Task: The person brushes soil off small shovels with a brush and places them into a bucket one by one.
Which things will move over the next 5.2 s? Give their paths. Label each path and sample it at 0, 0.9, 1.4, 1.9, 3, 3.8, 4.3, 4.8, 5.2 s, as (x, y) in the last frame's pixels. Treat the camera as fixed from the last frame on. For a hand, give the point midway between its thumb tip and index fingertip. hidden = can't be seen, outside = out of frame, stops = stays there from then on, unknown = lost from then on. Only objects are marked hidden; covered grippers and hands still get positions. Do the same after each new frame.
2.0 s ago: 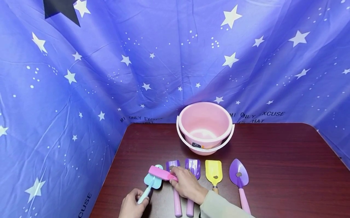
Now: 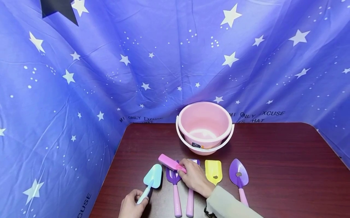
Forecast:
pink brush: (172, 163) (173, 164) (172, 165) (170, 166) (165, 171) (158, 177) (157, 178) (160, 173) (163, 170)
right hand: (184, 169) (184, 171) (183, 171) (182, 172) (177, 176) (170, 182) (168, 184) (171, 179) (174, 176)

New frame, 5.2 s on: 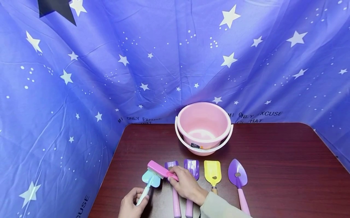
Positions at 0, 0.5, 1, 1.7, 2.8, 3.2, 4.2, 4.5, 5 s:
pink brush: (162, 171) (165, 168) (164, 166) (156, 180) (161, 172) (163, 168) (171, 162) (172, 162) (175, 165)
right hand: (173, 177) (176, 174) (176, 172) (170, 185) (173, 178) (174, 175) (182, 169) (183, 169) (186, 172)

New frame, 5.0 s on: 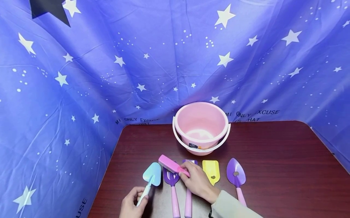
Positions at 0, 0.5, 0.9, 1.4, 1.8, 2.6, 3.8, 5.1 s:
light blue shovel: (150, 182) (151, 180) (151, 177) (153, 174) (153, 170) (150, 159) (159, 142) (177, 129)
pink brush: (173, 165) (178, 168) (182, 169) (187, 169) (189, 173) (199, 175) (208, 175) (211, 175)
left hand: (151, 195) (151, 194) (152, 191) (153, 188) (152, 183) (150, 171) (159, 152) (176, 136)
right hand: (184, 172) (190, 175) (194, 176) (199, 177) (201, 180) (212, 182) (223, 183) (225, 184)

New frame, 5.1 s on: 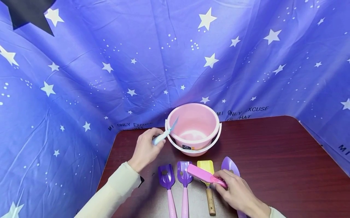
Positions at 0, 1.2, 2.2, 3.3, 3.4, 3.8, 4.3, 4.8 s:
light blue shovel: (168, 131) (183, 124) (191, 126) (190, 131) (191, 132) (191, 133) stops
left hand: (167, 138) (181, 127) (193, 125) (193, 129) (193, 129) (194, 132) (192, 127) (189, 128)

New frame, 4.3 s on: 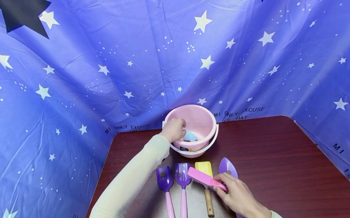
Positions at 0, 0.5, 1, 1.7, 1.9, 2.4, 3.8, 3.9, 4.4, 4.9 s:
left hand: (189, 129) (186, 129) (180, 130) (172, 141) (171, 144) (171, 159) (168, 187) (168, 189) (169, 196) (170, 202)

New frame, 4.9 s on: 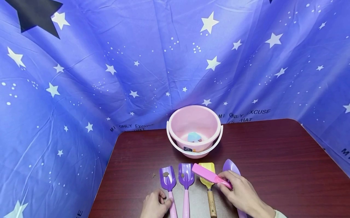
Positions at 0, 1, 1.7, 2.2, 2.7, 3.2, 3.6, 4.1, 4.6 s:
pink brush: (209, 174) (210, 176) (210, 177) (209, 177) (209, 177) (207, 177) (200, 176) (188, 178) (176, 180)
purple square shovel with pink handle: (170, 190) (170, 190) (169, 191) (168, 191) (166, 190) (164, 189) (161, 188) (159, 191) (159, 192)
left hand: (173, 202) (173, 205) (173, 205) (172, 205) (169, 203) (166, 202) (164, 201) (161, 204) (161, 205)
right hand: (223, 183) (223, 184) (223, 184) (222, 185) (221, 185) (219, 185) (215, 184) (201, 184) (189, 185)

